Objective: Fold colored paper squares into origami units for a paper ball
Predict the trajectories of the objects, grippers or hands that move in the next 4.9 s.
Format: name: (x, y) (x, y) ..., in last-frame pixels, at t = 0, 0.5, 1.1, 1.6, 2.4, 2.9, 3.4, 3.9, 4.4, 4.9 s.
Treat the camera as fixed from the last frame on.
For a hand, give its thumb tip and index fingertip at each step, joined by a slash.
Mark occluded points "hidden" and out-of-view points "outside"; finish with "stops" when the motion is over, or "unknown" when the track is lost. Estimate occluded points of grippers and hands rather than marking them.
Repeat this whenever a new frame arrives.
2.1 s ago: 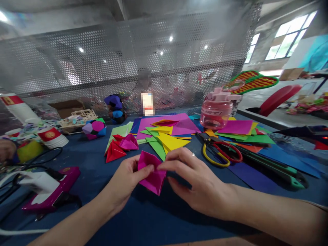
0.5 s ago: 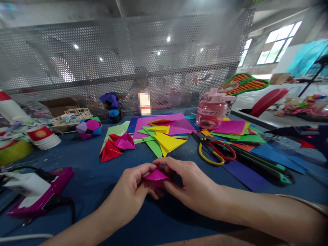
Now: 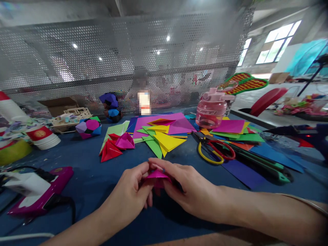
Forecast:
magenta folded origami unit: (157, 177) (158, 182) (160, 176) (162, 173) (162, 167) (161, 169) (158, 180) stops
left hand: (152, 181)/(161, 178) (155, 182)/(165, 184) (155, 175)/(156, 189) (152, 174)/(151, 189) (155, 168)/(149, 188) (161, 173)/(158, 179) (156, 179)/(163, 187) (155, 176)/(157, 191) (157, 179)/(160, 190) (158, 180)/(158, 193)
right hand: (165, 183)/(150, 161) (165, 193)/(148, 163) (167, 185)/(150, 158) (168, 183)/(152, 156) (165, 172)/(156, 152) (165, 176)/(154, 154) (167, 193)/(150, 161) (167, 193)/(150, 162) (167, 188)/(153, 159) (165, 187)/(171, 198)

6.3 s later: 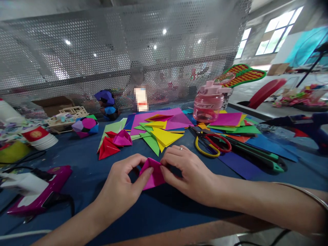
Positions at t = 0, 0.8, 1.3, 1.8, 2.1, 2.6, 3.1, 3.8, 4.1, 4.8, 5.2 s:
magenta folded origami unit: (153, 174) (156, 185) (158, 182) (158, 186) (159, 185) (159, 176) (122, 137) (121, 135) (121, 135) (132, 137) (157, 163)
left hand: (152, 167)/(153, 171) (155, 175)/(158, 181) (155, 176)/(159, 169) (155, 179)/(156, 185) (156, 180)/(159, 181) (151, 173)/(155, 170) (118, 136)/(116, 136) (116, 137)/(115, 136) (117, 136)/(116, 134) (130, 138)/(127, 141) (153, 163)/(152, 161)
right hand: (162, 166)/(164, 172) (163, 177)/(158, 176) (163, 175)/(165, 178) (161, 182)/(161, 182) (164, 180)/(164, 183) (163, 173)/(154, 166) (166, 158)/(159, 147) (166, 159)/(159, 149) (166, 160)/(159, 150) (163, 157)/(160, 145) (164, 164)/(163, 171)

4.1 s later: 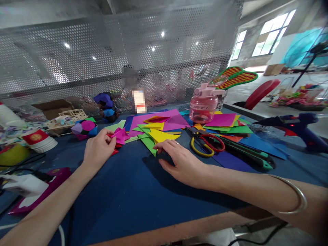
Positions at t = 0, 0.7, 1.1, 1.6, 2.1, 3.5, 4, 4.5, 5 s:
magenta folded origami unit: (119, 137) (129, 138) (153, 163) (148, 165) (148, 167) (145, 167) (144, 169) (141, 152) (119, 137)
left hand: (115, 138)/(114, 136) (128, 139)/(125, 142) (149, 162)/(148, 161) (143, 162)/(152, 159) (143, 165)/(152, 163) (146, 166)/(152, 163) (144, 165)/(153, 168) (136, 149)/(135, 146) (115, 133)/(114, 129)
right hand: (162, 160)/(155, 150) (159, 156)/(156, 145) (160, 163)/(159, 170) (155, 171)/(160, 177) (155, 173)/(161, 179) (155, 175)/(166, 181) (154, 176)/(163, 182) (156, 169)/(167, 176) (155, 171)/(167, 178)

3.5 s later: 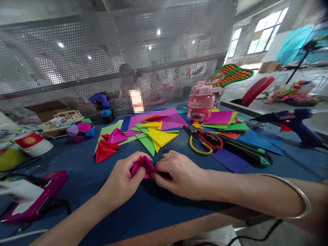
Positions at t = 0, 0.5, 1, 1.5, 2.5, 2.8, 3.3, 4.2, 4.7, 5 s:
magenta folded origami unit: (144, 167) (143, 169) (139, 152) (116, 137) (113, 140) stops
magenta creased paper square: (156, 118) (156, 118) (156, 118) (156, 118) (152, 121) (137, 151) (141, 168) (154, 172) (157, 158) (158, 161)
left hand: (145, 166)/(151, 163) (142, 166)/(151, 169) (134, 149)/(133, 146) (112, 134)/(111, 130) (138, 154)/(140, 152) (140, 147)/(143, 142) (144, 158)/(147, 145) (159, 194)/(160, 169) (146, 177)/(154, 175) (145, 188)/(155, 193)
right hand: (153, 175)/(165, 181) (153, 177)/(162, 182) (155, 169)/(166, 176) (154, 171)/(165, 178) (154, 118)/(155, 118) (150, 145)/(151, 146) (162, 150)/(149, 141) (169, 172)/(156, 171) (167, 178)/(161, 173) (173, 185)/(161, 174)

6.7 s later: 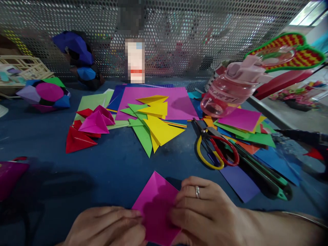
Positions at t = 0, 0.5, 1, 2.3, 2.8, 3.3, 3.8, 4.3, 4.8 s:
magenta creased paper square: (156, 207) (156, 196) (160, 193) (161, 194) (161, 193) (161, 194) (163, 194) (166, 196) (168, 197)
right hand: (171, 243)/(168, 222) (166, 196)/(164, 175) (168, 189)/(165, 179) (167, 189)/(163, 191) (168, 187)/(162, 190) (168, 189)/(163, 191) (168, 197)/(164, 170) (171, 202)/(174, 165) (200, 191)/(195, 198)

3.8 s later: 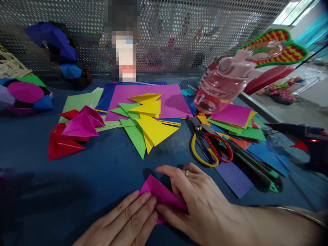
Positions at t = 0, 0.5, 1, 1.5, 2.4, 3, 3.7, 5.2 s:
magenta creased paper square: (158, 198) (161, 200) (163, 201) (162, 202) (156, 206) (141, 195) (144, 197) (154, 194)
right hand: (163, 201)/(158, 173) (166, 206)/(169, 166) (195, 192)/(191, 199) (169, 220)/(175, 197) (159, 184)/(151, 179) (170, 182)/(169, 189) (166, 177)/(169, 182) (160, 163)/(163, 157)

